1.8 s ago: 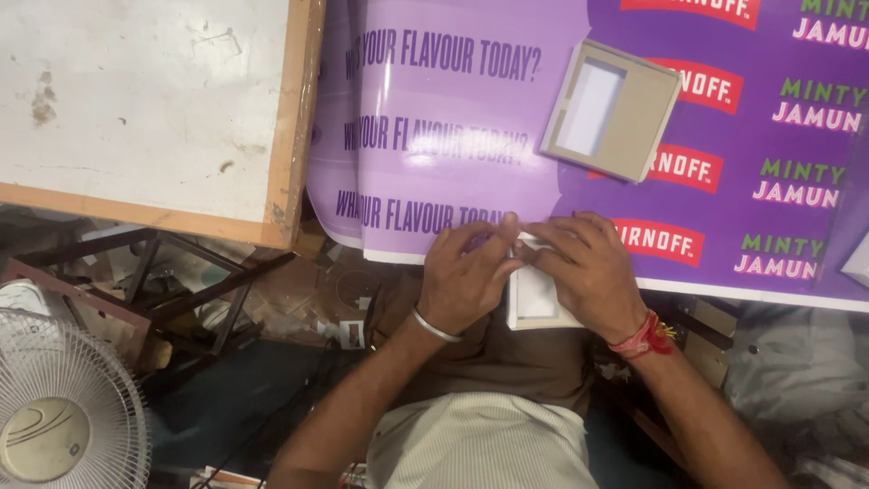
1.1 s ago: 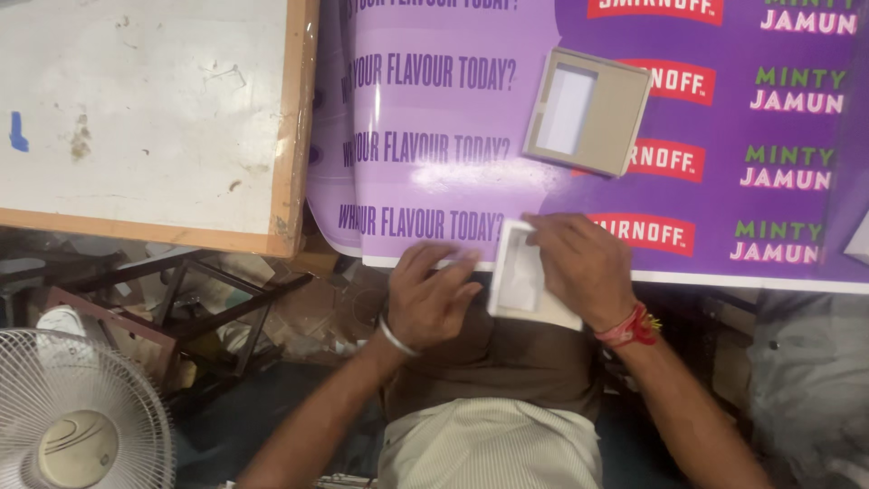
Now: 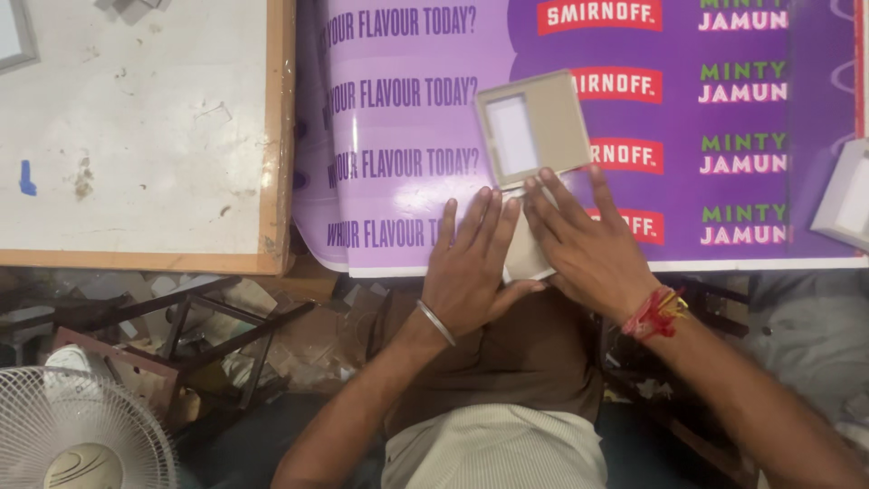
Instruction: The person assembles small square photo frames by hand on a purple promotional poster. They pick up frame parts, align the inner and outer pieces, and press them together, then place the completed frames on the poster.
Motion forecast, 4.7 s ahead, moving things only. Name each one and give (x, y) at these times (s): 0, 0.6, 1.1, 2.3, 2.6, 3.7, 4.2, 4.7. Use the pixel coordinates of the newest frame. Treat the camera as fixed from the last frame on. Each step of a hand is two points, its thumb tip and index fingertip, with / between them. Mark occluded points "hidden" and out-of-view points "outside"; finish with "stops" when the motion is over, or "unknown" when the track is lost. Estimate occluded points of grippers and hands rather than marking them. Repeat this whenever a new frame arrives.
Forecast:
white-edged square cardboard frame: (532, 234) (540, 250) (533, 256) hidden hidden hidden hidden hidden
square cardboard frame with white window: (534, 129) (534, 129) (534, 129) (524, 110) (546, 215) (538, 233) (507, 227) (486, 210)
left hand: (542, 285)/(508, 200) (527, 284)/(500, 204) (525, 287)/(473, 225) (544, 227)/(478, 164) (531, 262)/(517, 211) (509, 231)/(499, 176) (470, 207)/(419, 156) (469, 207)/(416, 143)
right hand: (545, 273)/(527, 197) (519, 266)/(535, 159) (523, 319)/(543, 211) (527, 143)/(594, 60) (532, 201)/(528, 120) (518, 235)/(547, 154) (525, 296)/(535, 215) (490, 291)/(502, 172)

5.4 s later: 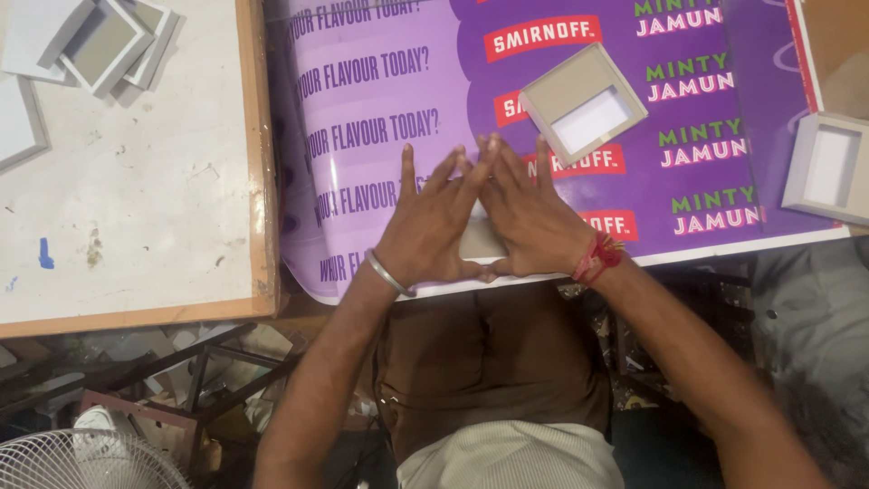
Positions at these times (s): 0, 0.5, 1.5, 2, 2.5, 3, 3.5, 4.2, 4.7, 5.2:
square cardboard frame with white window: (478, 234) (467, 227) (471, 251) (479, 247) (461, 252) (472, 265) stops
left hand: (495, 282)/(483, 143) (489, 272)/(458, 157) (413, 241)/(337, 200) (428, 313)/(372, 274) (496, 329)/(425, 203) (508, 319)/(446, 235) (408, 240)/(387, 195) (415, 242)/(416, 197) (407, 229)/(412, 191) (419, 234)/(415, 203)
right hand: (475, 277)/(469, 158) (483, 270)/(463, 188) (521, 253)/(558, 158) (547, 299)/(577, 229) (501, 299)/(430, 201) (496, 308)/(456, 217) (485, 312)/(456, 214) (481, 309)/(455, 218) (481, 312)/(457, 220) (479, 320)/(465, 223)

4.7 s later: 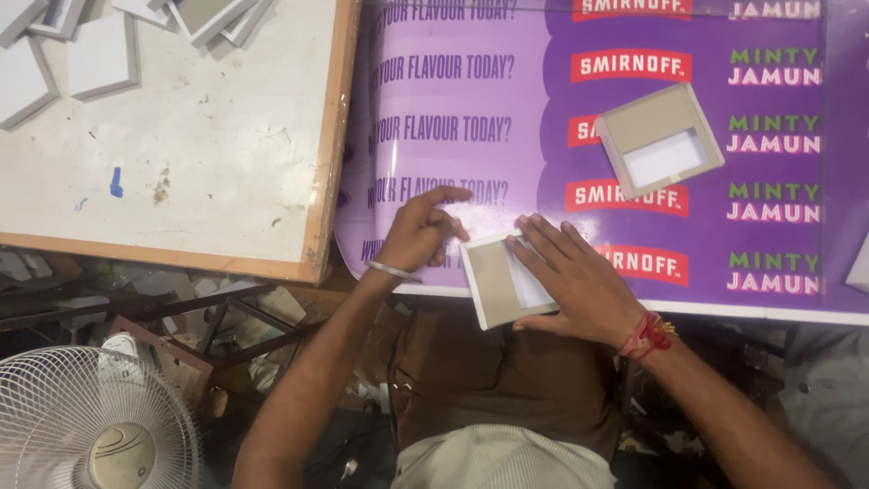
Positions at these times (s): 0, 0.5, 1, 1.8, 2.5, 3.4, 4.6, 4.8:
square cardboard frame with white window: (513, 277) (516, 281) (523, 256) (534, 265) (534, 271) (536, 274) (558, 290) (559, 313)
left hand: (456, 233)/(468, 197) (466, 240)/(467, 209) (475, 300)/(454, 274) (532, 292)/(509, 202) (564, 306)/(524, 226) (513, 230)/(546, 192) (537, 334)/(583, 244) (523, 353)/(603, 288)
right hand: (515, 329)/(510, 235) (512, 336)/(517, 239) (513, 291)/(556, 232) (553, 318)/(523, 210) (524, 315)/(568, 215) (521, 331)/(568, 228) (619, 304)/(638, 230) (661, 273)/(665, 230)

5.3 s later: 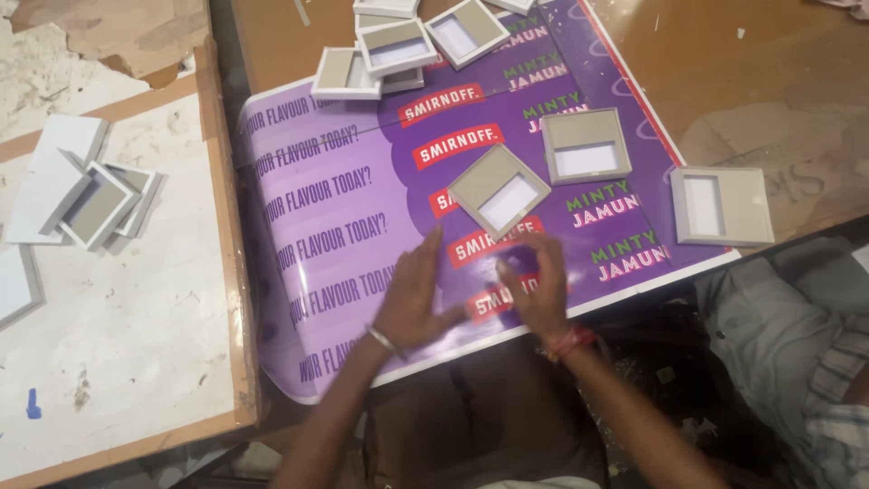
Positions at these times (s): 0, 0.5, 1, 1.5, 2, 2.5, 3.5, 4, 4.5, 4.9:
square cardboard frame with white window: (500, 190) (502, 231) (464, 328) (473, 331) (460, 338) (465, 336) (453, 311) (448, 268) (443, 301) (439, 312)
square cardboard frame with white window: (587, 144) (567, 158) (472, 187) stops
left hand: (472, 309)/(437, 225) (442, 300)/(428, 277) (450, 311)/(438, 278) (475, 348)/(433, 296) (465, 336)/(435, 288) (470, 339)/(426, 294) (460, 340)/(424, 302) (418, 306)/(371, 269) (430, 318)/(380, 271) (476, 342)/(397, 289)
right hand: (500, 264)/(517, 231) (527, 202)/(511, 189) (470, 286)/(461, 288) (469, 288)/(473, 293) (474, 300)/(475, 297) (483, 300)/(494, 299) (488, 300)/(500, 297) (484, 324)/(451, 253) (470, 355)/(416, 264) (459, 347)/(430, 272)

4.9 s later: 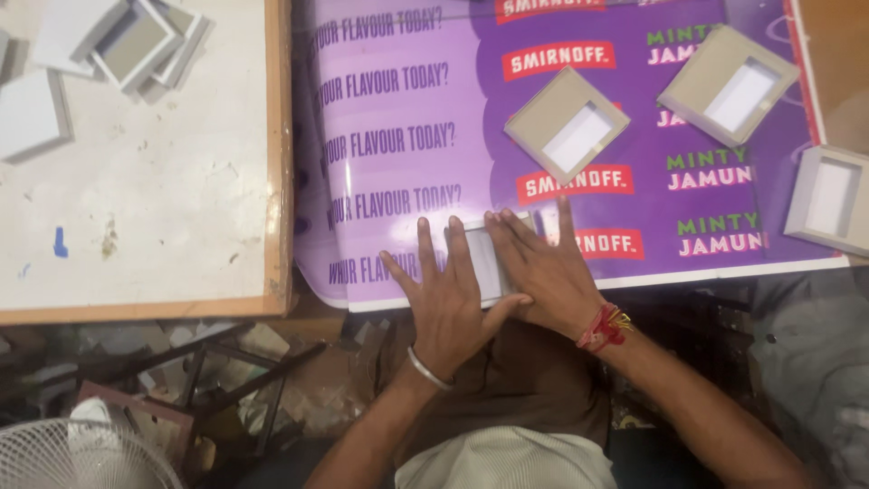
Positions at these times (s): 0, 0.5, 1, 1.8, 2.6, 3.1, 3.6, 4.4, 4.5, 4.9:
square cardboard frame with white window: (494, 261) (501, 260) (495, 263) (495, 297) (493, 294) (489, 308) (475, 296) (460, 274) (462, 273) (462, 257)
left hand: (530, 301)/(455, 227) (531, 298)/(462, 225) (508, 302)/(435, 259) (480, 261)/(479, 204) (478, 252)/(483, 215) (465, 309)/(465, 270) (448, 309)/(442, 242) (503, 321)/(478, 235) (483, 296)/(452, 220) (441, 291)/(404, 256)
right hand: (502, 300)/(492, 215) (498, 306)/(489, 221) (475, 307)/(496, 218) (534, 258)/(524, 246) (523, 289)/(533, 251) (520, 309)/(524, 261) (505, 291)/(506, 243) (493, 278)/(504, 235) (494, 273)/(508, 232) (472, 316)/(493, 278)

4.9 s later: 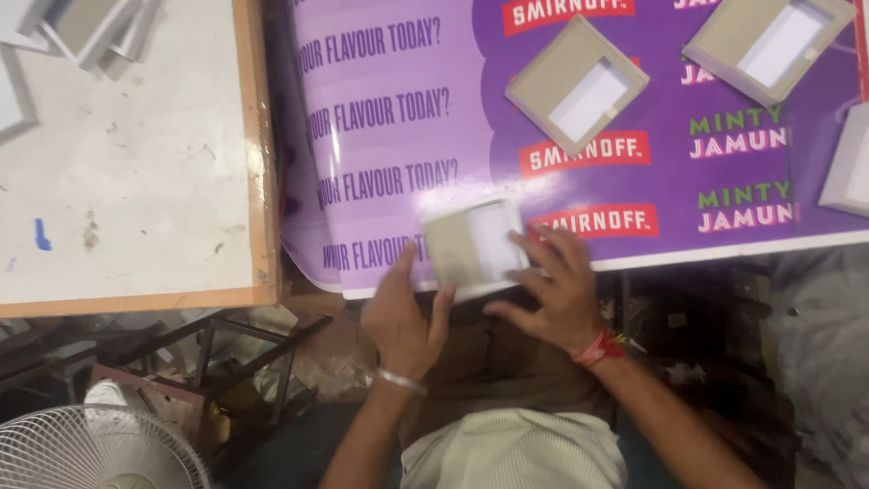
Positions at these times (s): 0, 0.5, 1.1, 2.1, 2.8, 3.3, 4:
square cardboard frame with white window: (475, 246) (468, 274) (464, 239) (480, 243) (504, 291) hidden hidden
square cardboard frame with white window: (577, 84) (577, 84) (577, 84) (577, 84) (577, 84) (577, 84) (505, 227)
left hand: (453, 282)/(414, 246) (486, 229)/(486, 161) (452, 296)/(445, 154) (489, 294)/(443, 188) (489, 292)/(517, 226) (458, 183)/(425, 121) (456, 190)/(442, 156)
right hand: (486, 306)/(508, 268) (498, 317)/(505, 241) (485, 299)/(482, 180) (489, 295)/(516, 189) (510, 247)/(542, 186) (565, 213)/(582, 180) (460, 299)/(475, 253)

